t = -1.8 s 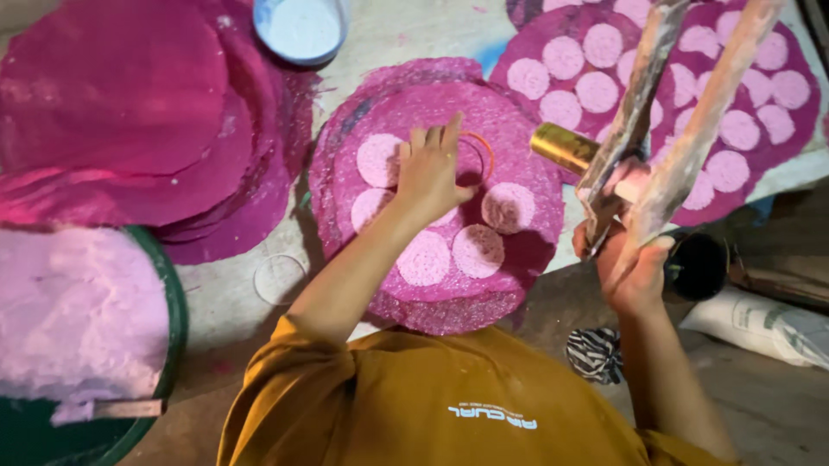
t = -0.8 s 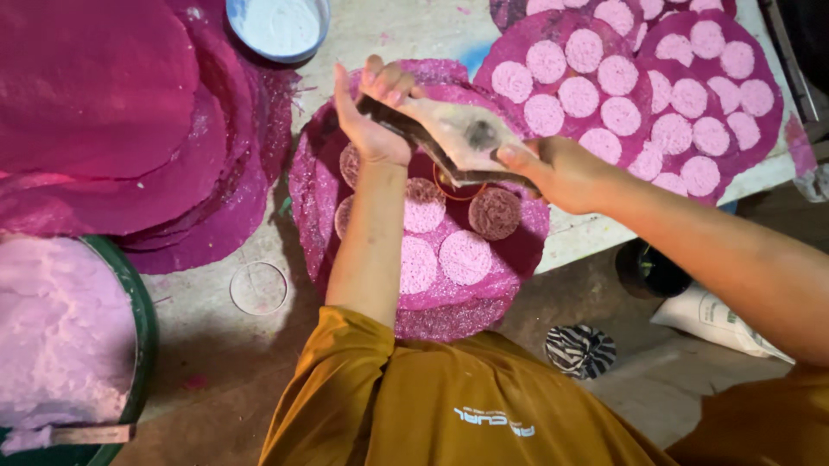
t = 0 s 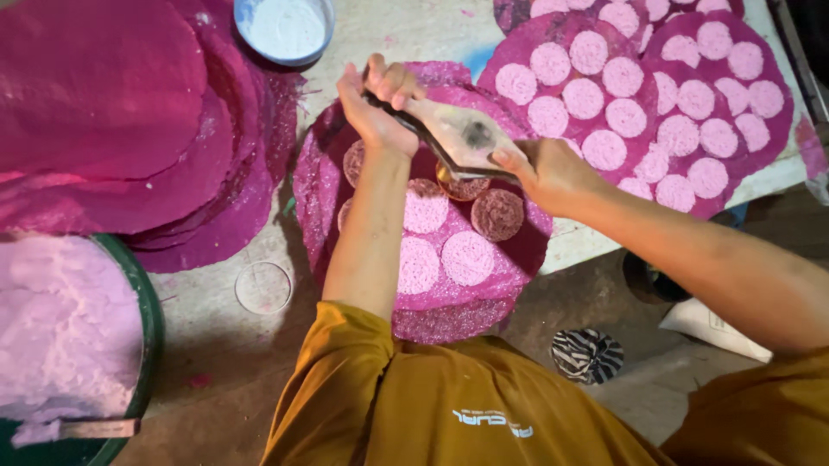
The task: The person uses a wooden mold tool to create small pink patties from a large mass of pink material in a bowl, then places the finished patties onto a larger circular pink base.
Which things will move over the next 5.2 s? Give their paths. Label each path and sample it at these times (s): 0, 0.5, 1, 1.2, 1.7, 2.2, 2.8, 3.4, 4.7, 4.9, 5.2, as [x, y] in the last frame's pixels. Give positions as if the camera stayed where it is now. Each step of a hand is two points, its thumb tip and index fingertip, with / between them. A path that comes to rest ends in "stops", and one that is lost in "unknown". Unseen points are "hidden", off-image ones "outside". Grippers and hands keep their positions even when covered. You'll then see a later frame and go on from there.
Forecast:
wooden dough press with brass nozzle: [464, 140] [472, 130] [494, 121] [526, 102] [621, 156] [553, 216] outside outside outside outside outside
orange ring mold: [462, 181] [462, 181] [462, 181] [462, 181] [462, 172] [417, 154] stops
wooden-handled spatula: [88, 428] [88, 428] [88, 428] [88, 428] [88, 428] [88, 428] [88, 428] [88, 428] [6, 301] [45, 328] [100, 365]
left hand: [354, 69]/[375, 90] [360, 64]/[384, 79] [404, 94]/[448, 129] [410, 112]/[417, 117] [472, 200]/[443, 111] [488, 247]/[471, 132] outside outside outside outside outside
right hand: [499, 155]/[507, 164] [507, 137]/[521, 154] [534, 144]/[524, 154] [562, 131]/[546, 151] [641, 213]/[584, 204] [584, 284]/[570, 269] outside outside outside [5, 413]/outside [61, 426]/[60, 414]

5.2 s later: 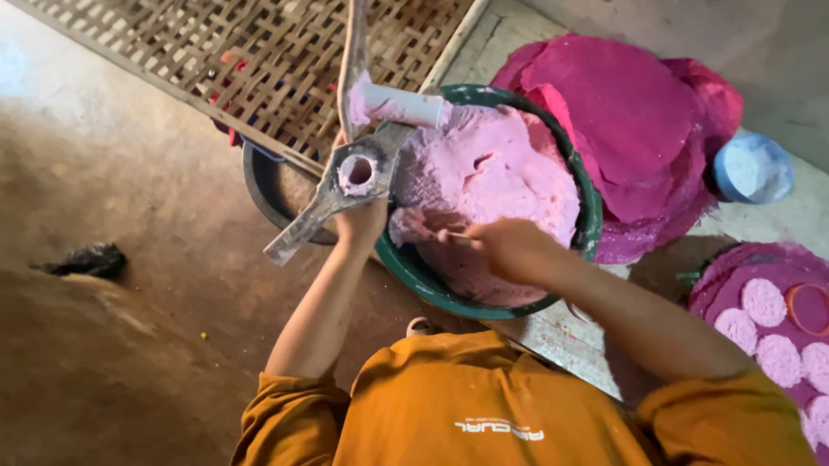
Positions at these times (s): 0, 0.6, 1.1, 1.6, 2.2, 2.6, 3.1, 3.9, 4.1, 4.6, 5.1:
wooden dough press with brass nozzle: [359, 162] [474, 207] [482, 211] [461, 201] [470, 201] [443, 177] [461, 159] [716, 370] [714, 423] outside outside
wooden-handled spatula: [453, 236] [659, 237] [703, 262] [756, 212] [655, 243] [514, 182] [510, 219] [456, 267] stops
round pink mat stack with patties: [775, 337] [775, 337] [775, 337] [775, 337] [775, 337] [775, 337] [775, 337] [775, 337] [775, 337] [775, 337] [714, 361]
left hand: [385, 165]/[358, 135] [502, 231]/[489, 179] [513, 236]/[502, 168] [482, 195]/[503, 176] [501, 225]/[503, 161] [471, 184]/[451, 137] [478, 176]/[464, 141] [652, 403]/[684, 352] [670, 412]/[675, 389] outside [677, 254]/[678, 254]
right hand: [482, 251]/[471, 243] [556, 247]/[540, 229] [570, 260]/[562, 246] [624, 237]/[612, 224] [546, 237]/[548, 226] [553, 227]/[540, 187] [527, 242]/[525, 212] outside outside outside outside

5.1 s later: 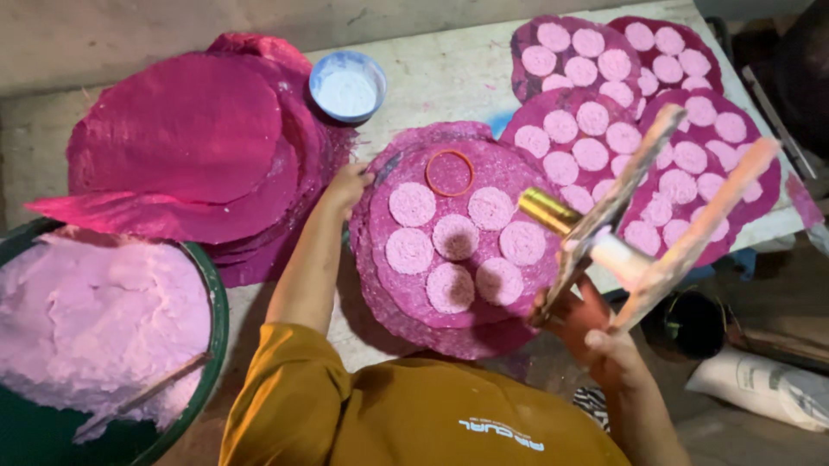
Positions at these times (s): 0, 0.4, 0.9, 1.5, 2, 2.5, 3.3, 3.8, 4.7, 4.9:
wooden dough press with brass nozzle: [609, 249] [551, 232] [497, 232] [407, 212] [393, 216] [379, 208] [404, 199] [468, 190] [452, 253] [452, 254]
orange ring mold: [449, 172] [449, 172] [381, 239] [379, 249] [379, 249] [379, 249] [379, 249] [374, 242] [317, 230] [317, 230]
round pink mat stack with patties: [456, 238] [435, 242] stops
left hand: [374, 174]/[381, 169] [372, 304]/[339, 275] [374, 274]/[380, 243] [288, 169]/[313, 158] [287, 182]/[310, 180] [281, 153]/[296, 158] [303, 143]/[327, 144] [371, 233]/[367, 209] [436, 304]/[417, 288] [424, 309]/[430, 298]
right hand: [592, 340]/[560, 267] [545, 312]/[523, 251] [511, 309]/[479, 272] [474, 219]/[471, 266] [439, 224]/[462, 275] [422, 226]/[434, 252] [448, 218]/[459, 243] [511, 207]/[457, 232] [465, 292]/[449, 332] [464, 292]/[446, 334]

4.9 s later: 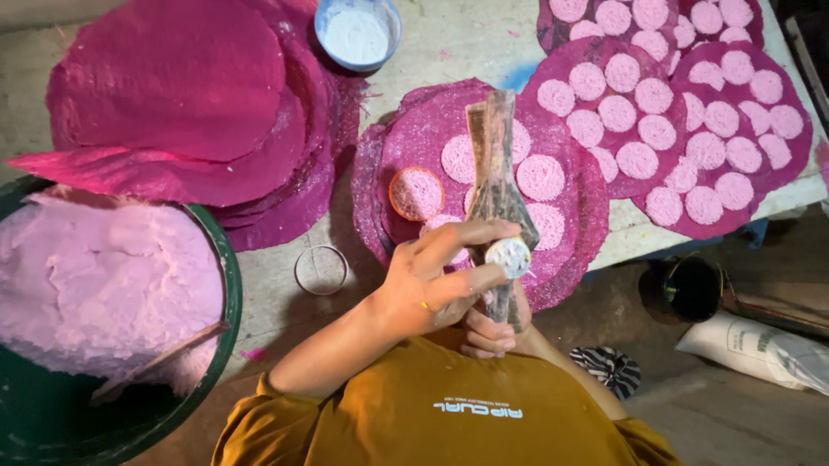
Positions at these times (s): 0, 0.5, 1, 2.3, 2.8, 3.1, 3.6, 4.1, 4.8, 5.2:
wooden dough press with brass nozzle: [499, 220] [476, 230] [468, 252] [480, 242] [640, 222] [638, 216] [630, 226] [587, 220] [408, 160] [424, 156]
orange ring mold: [416, 194] [416, 194] [416, 194] [416, 194] [416, 194] [421, 207] [411, 179] [408, 175] [406, 193] [406, 193]
round pink mat stack with patties: [479, 197] [479, 197] [479, 197] [479, 197] [489, 212] stops
left hand: [485, 280]/[504, 272] [479, 266]/[433, 184] [469, 163]/[453, 137] [443, 142]/[465, 127] [381, 176]/[382, 156] [408, 225]/[370, 165] [423, 225]/[396, 145] [424, 190]/[393, 125] [283, 104]/[324, 123] [315, 104]/[346, 126]
right hand: [506, 259]/[492, 303] [492, 271]/[494, 321] [483, 300]/[483, 336] [503, 264]/[484, 320] [664, 287]/[573, 277] [668, 282]/[578, 258] [656, 292]/[580, 255] [630, 268]/[552, 243] [450, 166]/[476, 206] [462, 165]/[479, 180]

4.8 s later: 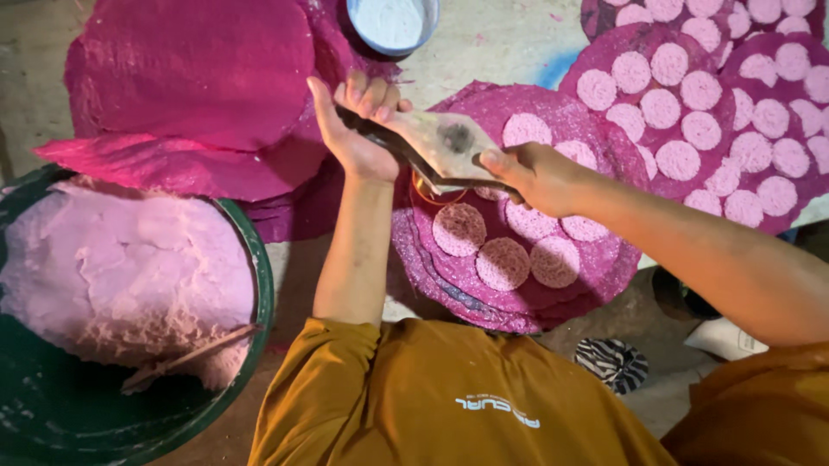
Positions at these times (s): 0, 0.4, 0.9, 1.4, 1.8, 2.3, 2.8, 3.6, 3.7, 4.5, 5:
wooden dough press with brass nozzle: [440, 146] [457, 141] [445, 149] [463, 123] [475, 115] [572, 125] [676, 182] [745, 235] [729, 218] outside outside
orange ring mold: [438, 184] [438, 184] [438, 184] [438, 184] [438, 184] [437, 178] [437, 175] [483, 117] [479, 121] [437, 161] [437, 161]
left hand: [308, 83]/[352, 105] [340, 82]/[373, 107] [328, 80]/[365, 103] [348, 56]/[383, 78] [393, 106]/[432, 124] [419, 202]/[428, 168] [423, 205]/[440, 133] [477, 141]/[479, 36] [514, 173]/[543, 68] outside outside
right hand: [486, 154]/[509, 196] [498, 152]/[511, 168] [486, 154]/[498, 182] [500, 133]/[509, 154] [522, 131]/[526, 165] [607, 171]/[558, 183] [682, 238]/[617, 236] [735, 298]/[681, 261] [718, 282]/[667, 259] outside outside

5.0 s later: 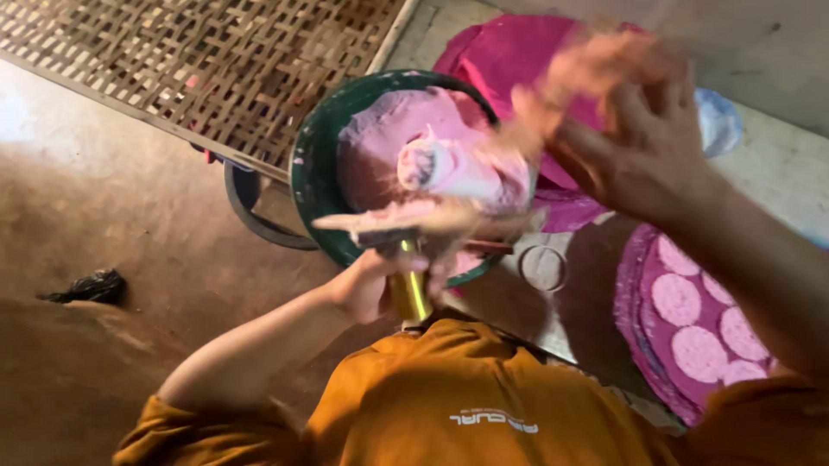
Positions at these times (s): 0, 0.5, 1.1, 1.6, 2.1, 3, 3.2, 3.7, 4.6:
wooden dough press with brass nozzle: [421, 214] [318, 154] [321, 161] [286, 120] [398, 160] [366, 156] [380, 156] [363, 139] [330, 86]
wooden-handled spatula: [482, 246] [409, 229] [434, 129] [433, 155] [550, 154] [564, 140] [558, 134] [438, 143] [469, 225]
left hand: [416, 264]/[444, 243] [346, 160]/[329, 133] [350, 170]/[326, 142] [314, 127]/[280, 98] [423, 176]/[406, 129] [393, 176]/[371, 103] [408, 178]/[401, 131] [391, 144]/[359, 100] [360, 120]/[354, 93]
right hand: [560, 142]/[560, 117] [459, 247]/[438, 224] [454, 142]/[456, 137] [464, 174]/[456, 157] [503, 181]/[491, 167] [557, 166]/[523, 146] [518, 167]/[484, 152] [481, 188]/[459, 143] [489, 245]/[471, 211]

